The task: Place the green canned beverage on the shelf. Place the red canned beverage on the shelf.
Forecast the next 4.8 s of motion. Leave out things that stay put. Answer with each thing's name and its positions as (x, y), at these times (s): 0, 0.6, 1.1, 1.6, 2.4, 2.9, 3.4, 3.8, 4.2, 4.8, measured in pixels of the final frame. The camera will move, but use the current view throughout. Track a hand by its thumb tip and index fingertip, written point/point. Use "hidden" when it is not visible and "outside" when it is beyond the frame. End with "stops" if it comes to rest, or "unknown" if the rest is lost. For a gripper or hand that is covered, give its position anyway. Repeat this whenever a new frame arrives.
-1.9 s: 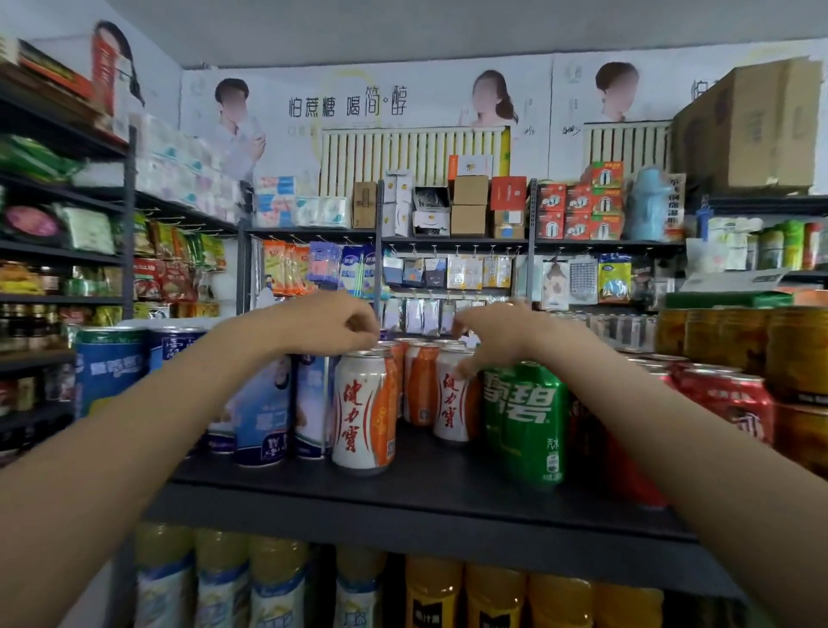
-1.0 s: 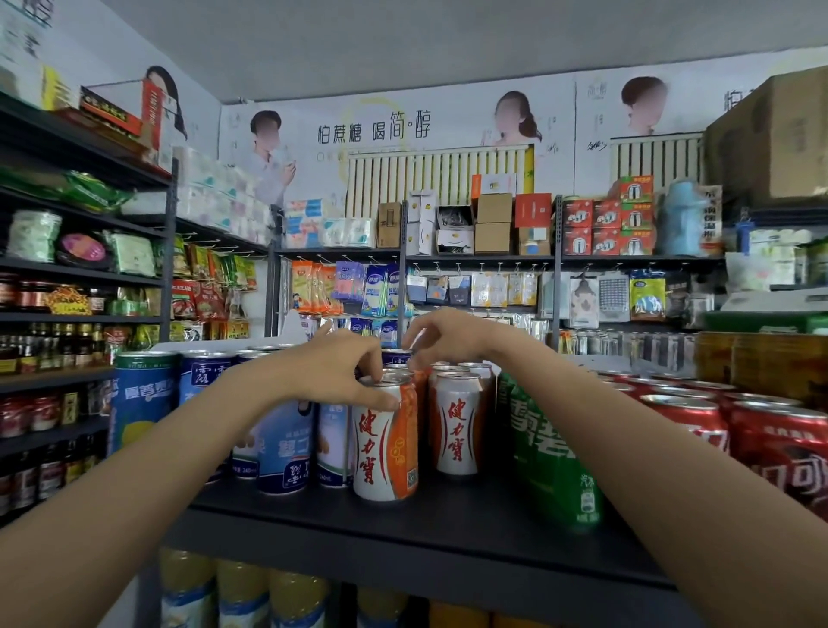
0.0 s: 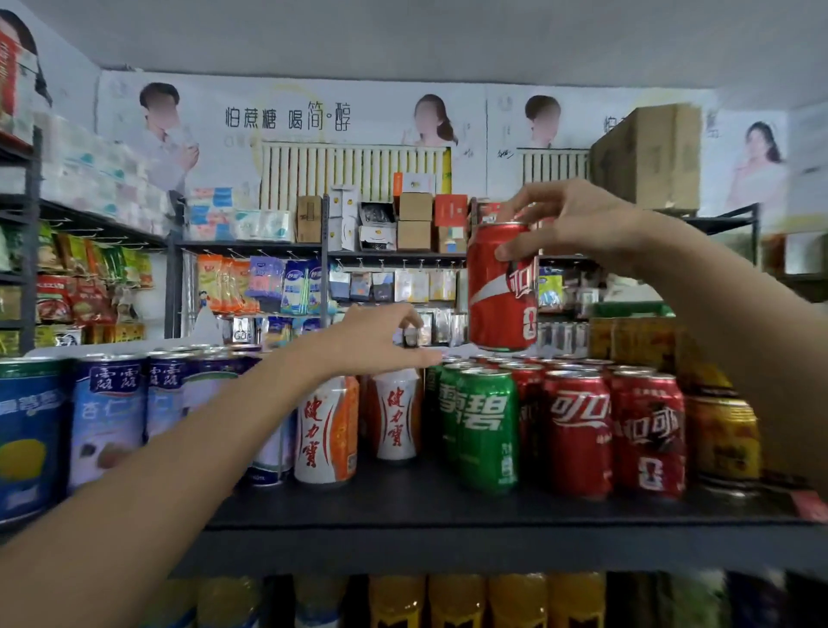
white and orange Jianlibao can: (326, 430) (326, 430) (326, 430) (326, 430) (326, 430) (326, 430) (326, 430) (326, 430) (326, 430) (297, 423)
green Sprite can: (486, 430) (462, 431) (436, 425) (436, 425) (436, 425) (436, 425) (436, 425) (436, 425) (422, 427) (444, 433)
red Coca-Cola Zero can: (503, 286) (601, 277) (523, 393) (524, 424) (525, 429) (532, 442) stops
red classic Coca-Cola can: (578, 434) (578, 434) (578, 434) (578, 434) (578, 434) (597, 432) (621, 434) (604, 412) stops
red Coca-Cola Zero can: (647, 436) (647, 436) (647, 436) (647, 436) (647, 436) (677, 431) (677, 419) stops
left hand: (444, 354)/(426, 324) (485, 387)/(490, 369) (484, 378)/(484, 333) (533, 394)/(514, 365) (531, 407)/(524, 374) (604, 415)/(583, 370) (515, 324)/(507, 331) (399, 338)/(407, 342) (337, 369)/(340, 369) (332, 400)/(333, 372)
right hand: (497, 258)/(498, 231) (582, 240)/(593, 218) (500, 371)/(503, 341) (610, 361)/(590, 357) (604, 351)/(581, 360) (654, 409)/(637, 371) (573, 379)/(559, 341) (491, 415)/(486, 368) (394, 417)/(391, 356) (401, 391)/(393, 341)

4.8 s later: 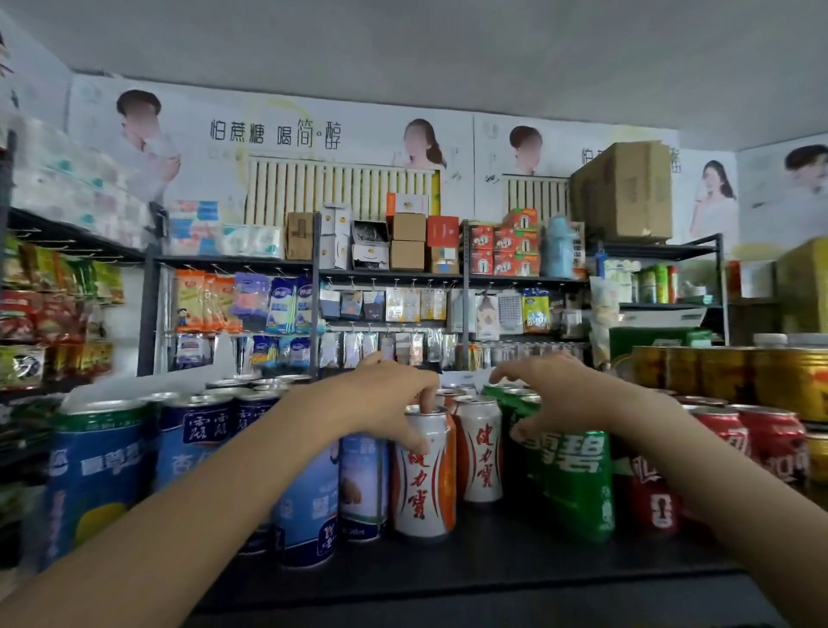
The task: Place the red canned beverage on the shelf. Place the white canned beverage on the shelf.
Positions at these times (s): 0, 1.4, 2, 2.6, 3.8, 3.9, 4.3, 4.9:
white and orange Jianlibao can: (424, 474) (515, 464) (439, 460) stops
blue Lulu almond milk can: (364, 482) (362, 464) stops
left hand: (436, 443)/(432, 411) (385, 414)/(377, 401) (382, 409)/(372, 394) (361, 379)/(360, 385) (337, 388)/(344, 383) (333, 389)/(336, 373) (314, 390)/(324, 385) (323, 387)/(329, 385)
right hand: (502, 431)/(480, 375) (482, 426)/(470, 392) (397, 417)/(396, 391) (413, 379)/(410, 370) (375, 394)/(345, 385) (370, 395)/(345, 388) (381, 392)/(380, 381) (349, 362)/(359, 371)

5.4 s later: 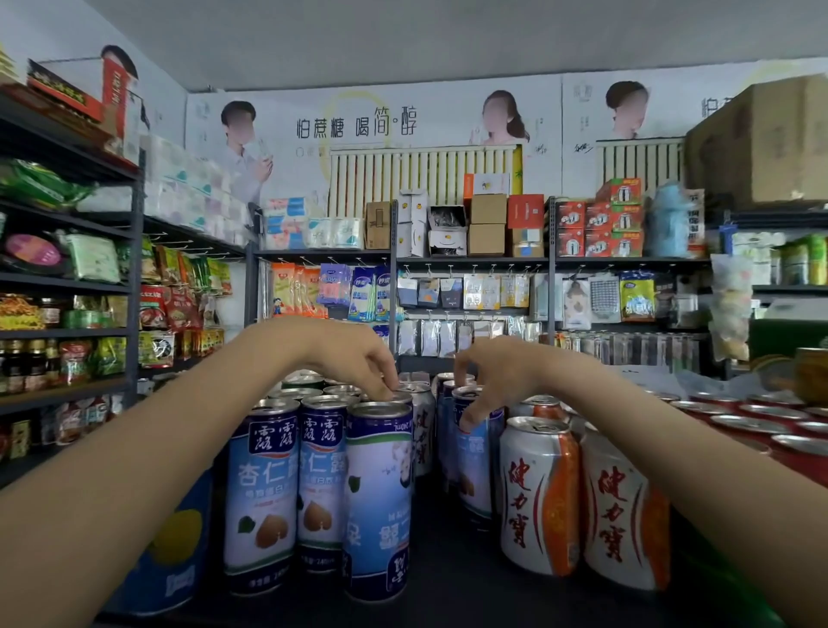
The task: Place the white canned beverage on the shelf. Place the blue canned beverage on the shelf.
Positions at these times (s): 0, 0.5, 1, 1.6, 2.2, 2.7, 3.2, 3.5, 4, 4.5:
white and orange Jianlibao can: (419, 430) (419, 430) (415, 377) (575, 473) (602, 529) (559, 507) stops
white and orange Jianlibao can: hidden hidden hidden hidden hidden hidden hidden hidden (407, 383) (420, 329)
blue Lulu almond milk can: (479, 456) (487, 459) (487, 459) (487, 459) (474, 460) (439, 452) (439, 461) stops
left hand: (396, 395)/(400, 391) (379, 392)/(377, 388) (391, 364)/(391, 337) (628, 488)/(567, 348) (483, 400)/(499, 392) (443, 376)/(451, 383) (427, 348)/(428, 353) (402, 366)/(397, 356) (390, 393)/(393, 363) (403, 344)/(415, 279)
right hand: (457, 423)/(451, 381) (411, 417)/(380, 394) (413, 354)/(412, 321) (587, 464)/(545, 384) (600, 519)/(567, 449) (549, 494)/(530, 428) (477, 403)/(475, 363) (433, 366)/(429, 344) (422, 390)/(392, 382) (425, 317)/(407, 283)

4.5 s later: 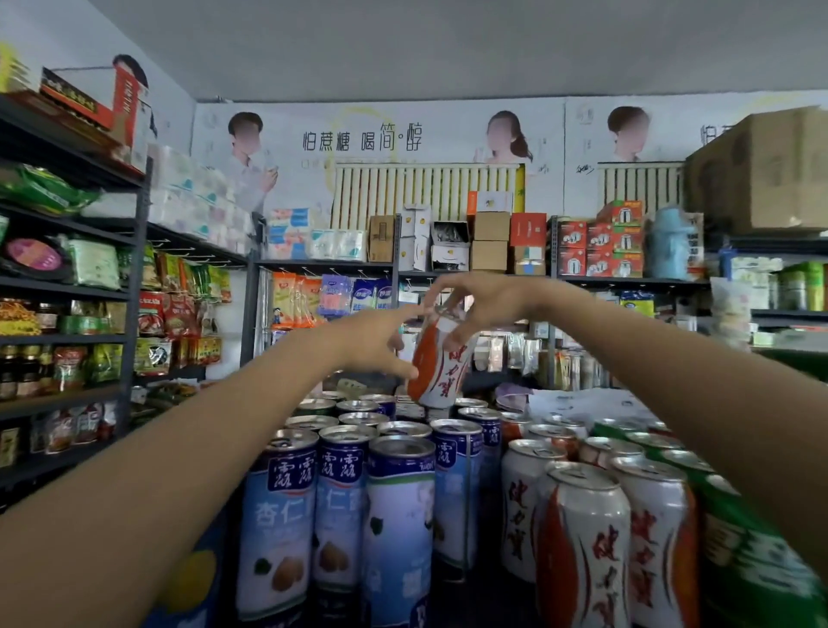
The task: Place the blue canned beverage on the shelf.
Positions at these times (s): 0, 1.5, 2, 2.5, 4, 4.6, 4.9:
white and orange Jianlibao can: (525, 509) hidden (578, 587) (491, 563) stops
white and orange Jianlibao can: (583, 550) (585, 556) (677, 534) (670, 574) outside stops
white and orange Jianlibao can: (439, 360) (511, 590) (511, 595) (553, 593) (584, 605) stops
blue Lulu almond milk can: (399, 533) (399, 533) (399, 533) (399, 533) (394, 557) (402, 545) (401, 548)
left hand: (422, 376)/(434, 308) (541, 571)/(514, 448) (536, 571)/(511, 452) (564, 578)/(536, 467) (419, 524)/(410, 454) (420, 511)/(421, 442) (420, 512)/(421, 442)
right hand: (445, 348)/(426, 312) (567, 589)/(577, 463) (542, 539)/(548, 450) (649, 589)/(624, 451) (440, 436)/(435, 433) (472, 430)/(458, 407) (471, 402)/(462, 403)

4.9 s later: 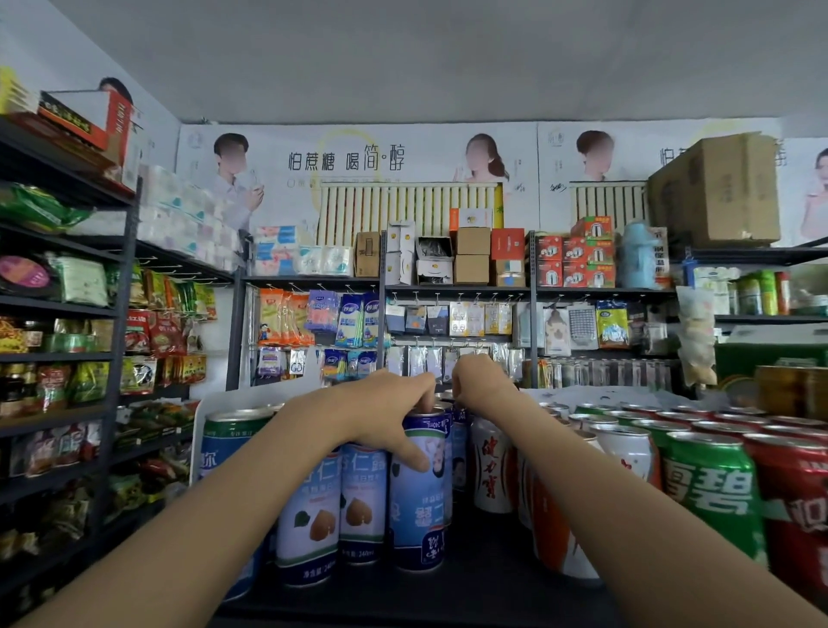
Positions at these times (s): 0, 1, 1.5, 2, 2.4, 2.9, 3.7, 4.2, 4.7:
blue Lulu almond milk can: (419, 489) (427, 496) (456, 490) (446, 502) stops
blue Lulu almond milk can: (308, 515) (308, 515) (308, 515) (301, 517) (324, 498) (363, 484) stops
blue Lulu almond milk can: (364, 500) (364, 500) (364, 500) (357, 508) (393, 494) (424, 479) (431, 480) stops
blue Lulu almond milk can: hidden hidden hidden hidden hidden (316, 473) (321, 472) (336, 474) (336, 469)
left hand: (432, 465)/(429, 411) (448, 463)/(434, 414) (483, 453)/(463, 407) (335, 428)/(317, 405) (342, 441)/(332, 417) (345, 390)/(360, 376) (326, 408)/(329, 399) (339, 411)/(337, 406) (292, 374)/(283, 381)
right hand: (466, 386)/(458, 387) (504, 428)/(499, 417) (471, 475)/(466, 439) (369, 420)/(367, 397) (397, 416)/(399, 407) (425, 409)/(427, 400) (400, 397)/(390, 399) (404, 398)/(398, 402) (321, 387)/(319, 385)

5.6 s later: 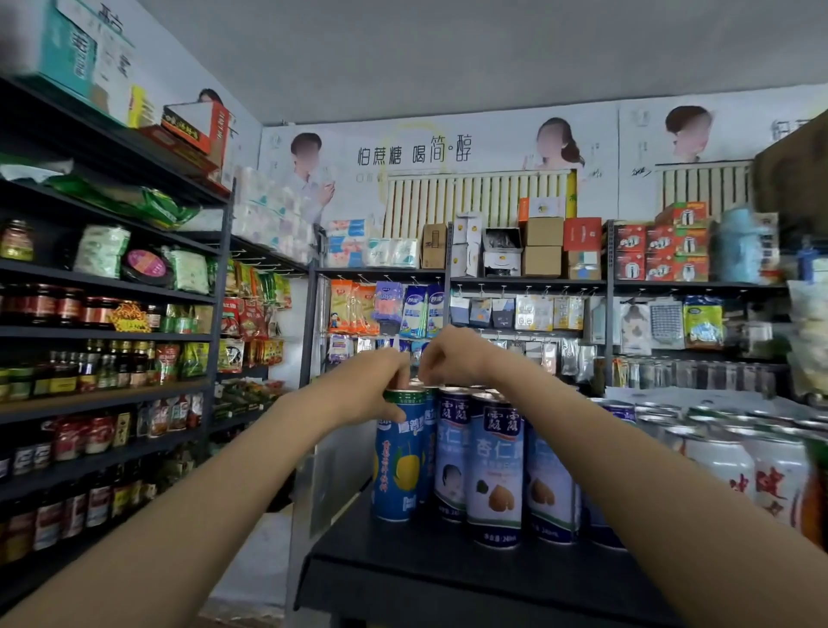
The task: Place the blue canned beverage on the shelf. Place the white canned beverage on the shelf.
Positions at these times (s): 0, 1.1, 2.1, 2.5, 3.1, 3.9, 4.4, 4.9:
blue Lulu almond milk can: (608, 505) (608, 505) (639, 486) (693, 287) (664, 385) (657, 487) stops
blue Lulu almond milk can: (495, 469) (522, 475) (520, 510) (516, 476) (516, 476) (521, 475) (516, 474) (519, 481)
blue Lulu almond milk can: (552, 482) (552, 482) (552, 482) (552, 482) (552, 482) (569, 477) (606, 487) (603, 495)
blue Lulu almond milk can: (453, 453) (477, 466) (522, 484) stops
blue can with yellow fruit and green rim: (400, 453) (466, 474) stops
left hand: (409, 415)/(403, 389) (487, 405)/(467, 394) (577, 413)/(572, 394) (594, 326)/(574, 330) (615, 343)/(609, 340) (541, 425)/(520, 411) (540, 425)/(511, 409) (551, 401)/(537, 398)
right hand: (425, 373)/(420, 373) (502, 444)/(530, 407) (588, 435)/(594, 386) (646, 281)/(691, 215) (596, 384)/(612, 319) (543, 439)/(547, 393) (576, 431)/(601, 405) (619, 412)/(613, 413)

